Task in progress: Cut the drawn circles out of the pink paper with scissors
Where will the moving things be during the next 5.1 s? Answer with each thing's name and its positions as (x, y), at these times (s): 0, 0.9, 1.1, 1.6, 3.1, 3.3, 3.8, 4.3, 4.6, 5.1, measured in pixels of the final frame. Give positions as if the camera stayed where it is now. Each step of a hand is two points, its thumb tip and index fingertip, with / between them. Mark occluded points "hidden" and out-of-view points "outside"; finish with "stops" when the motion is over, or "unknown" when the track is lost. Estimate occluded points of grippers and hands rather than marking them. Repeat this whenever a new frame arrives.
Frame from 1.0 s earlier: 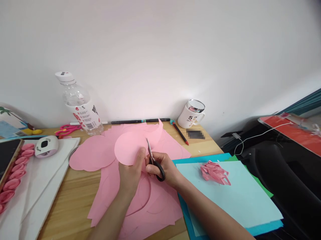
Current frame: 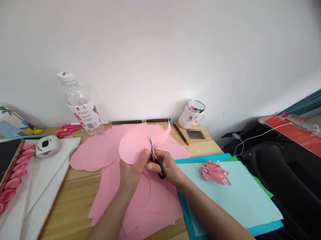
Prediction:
left hand: (148, 150)/(144, 148) (143, 149)/(142, 159) (143, 149)/(142, 158) (140, 147)/(140, 154) (147, 150)/(144, 148) (147, 150)/(143, 150) (144, 148)/(141, 159) (142, 147)/(142, 154) (145, 149)/(142, 147) (147, 150)/(143, 146)
right hand: (147, 168)/(151, 164) (145, 166)/(152, 167) (146, 165)/(152, 168) (146, 165)/(153, 169) (146, 168)/(152, 166) (145, 168)/(149, 166) (145, 168)/(150, 168) (144, 169)/(152, 171) (145, 170)/(149, 165) (146, 168)/(150, 165)

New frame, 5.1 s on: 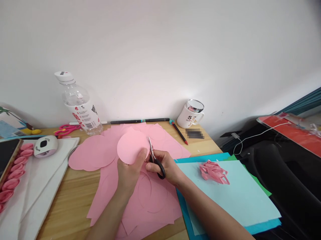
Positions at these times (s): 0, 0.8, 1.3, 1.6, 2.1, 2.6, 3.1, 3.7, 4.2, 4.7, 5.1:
black-handled scissors: (153, 159) (156, 156) (166, 147) (166, 146) (167, 146) (156, 158) (157, 154) (155, 157) stops
pink paper circle: (133, 147) (134, 144) (137, 143) (133, 141) (147, 151) (138, 146) (134, 144) stops
left hand: (146, 149)/(142, 146) (144, 149)/(141, 149) (145, 150)/(139, 146) (140, 147)/(138, 150) (150, 159)/(139, 167) (141, 147)/(136, 157) (139, 146)/(135, 156) (140, 147)/(136, 161) (140, 148)/(137, 161) (140, 148)/(134, 161) (139, 147)/(134, 162)
right hand: (145, 167)/(149, 165) (146, 161)/(152, 165) (158, 145)/(158, 147) (158, 144)/(159, 143) (157, 146)/(161, 140) (143, 163)/(150, 160) (146, 159)/(150, 154) (147, 164)/(150, 163) (147, 163)/(152, 164) (147, 162)/(151, 166) (146, 163)/(150, 166)

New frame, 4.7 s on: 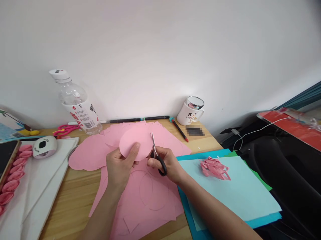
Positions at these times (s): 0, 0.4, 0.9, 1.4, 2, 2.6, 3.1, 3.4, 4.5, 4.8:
black-handled scissors: (155, 155) (156, 156) (162, 149) (180, 141) (176, 142) (176, 142) (173, 143) (159, 152) (147, 165) (149, 161)
pink paper circle: (136, 144) (135, 144) (111, 138) (101, 142) stops
pink sheet with drawn circles: (143, 163) (143, 163) (143, 163) (143, 163) (143, 163) (144, 153) (149, 149) (150, 136) (133, 135) (130, 139)
left hand: (140, 146)/(135, 160) (139, 146)/(134, 160) (117, 138)/(118, 145) (129, 141)/(126, 141) (126, 152)/(124, 142) (130, 149)/(121, 139) (132, 143)/(130, 150) (134, 141)/(133, 148) (132, 142)/(135, 154) (140, 147)/(138, 149)
right hand: (147, 161)/(151, 164) (146, 161)/(150, 164) (153, 150)/(155, 153) (172, 137)/(172, 140) (168, 137)/(170, 140) (167, 138)/(169, 137) (164, 139)/(164, 140) (155, 156)/(149, 155) (138, 182)/(140, 169) (142, 177)/(140, 162)

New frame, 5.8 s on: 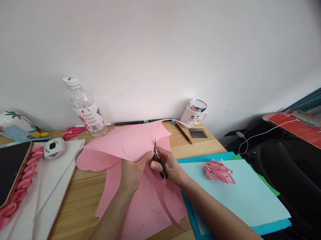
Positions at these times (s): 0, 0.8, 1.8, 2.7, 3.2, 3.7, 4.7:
pink sheet with drawn circles: (131, 142) (123, 138) (126, 140) (126, 139) stops
left hand: (153, 151)/(145, 144) (147, 149)/(139, 139) (150, 150)/(144, 142) (151, 149)/(143, 141) (150, 149)/(142, 138) (148, 148)/(140, 138) (147, 147)/(140, 137)

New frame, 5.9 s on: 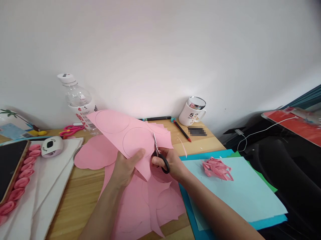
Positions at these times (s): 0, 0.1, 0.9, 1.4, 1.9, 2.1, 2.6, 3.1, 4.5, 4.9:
black-handled scissors: (157, 152) (157, 152) (157, 154) (157, 154) (166, 148) (166, 147) (153, 159) (161, 170) (151, 161) (154, 154)
pink sheet with drawn circles: (128, 135) (128, 135) (128, 134) (127, 134) (163, 128) (165, 126) (136, 136) (135, 138) (136, 127) (148, 139)
left hand: (146, 148)/(140, 138) (146, 149)/(140, 138) (143, 149)/(138, 135) (141, 149)/(140, 139) (152, 155)/(150, 169) (153, 151)/(159, 153) (141, 145)/(144, 147) (136, 144)/(132, 144) (137, 141)/(136, 151) (146, 145)/(146, 152)
right hand: (150, 161)/(152, 159) (150, 161)/(154, 160) (148, 163)/(155, 162) (149, 162)/(153, 160) (156, 150)/(160, 147) (156, 150)/(160, 150) (142, 166)/(147, 163) (173, 181)/(153, 186) (152, 163)/(141, 170) (151, 156)/(145, 162)

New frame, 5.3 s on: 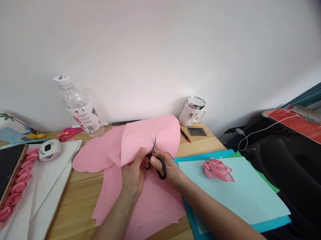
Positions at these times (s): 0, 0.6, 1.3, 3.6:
left hand: (146, 149)/(144, 154) (148, 148)/(148, 148) (148, 150)/(146, 145) (142, 149)/(139, 146)
right hand: (150, 157)/(147, 164) (149, 158)/(148, 161) (147, 160)/(154, 165) (146, 161)/(152, 166)

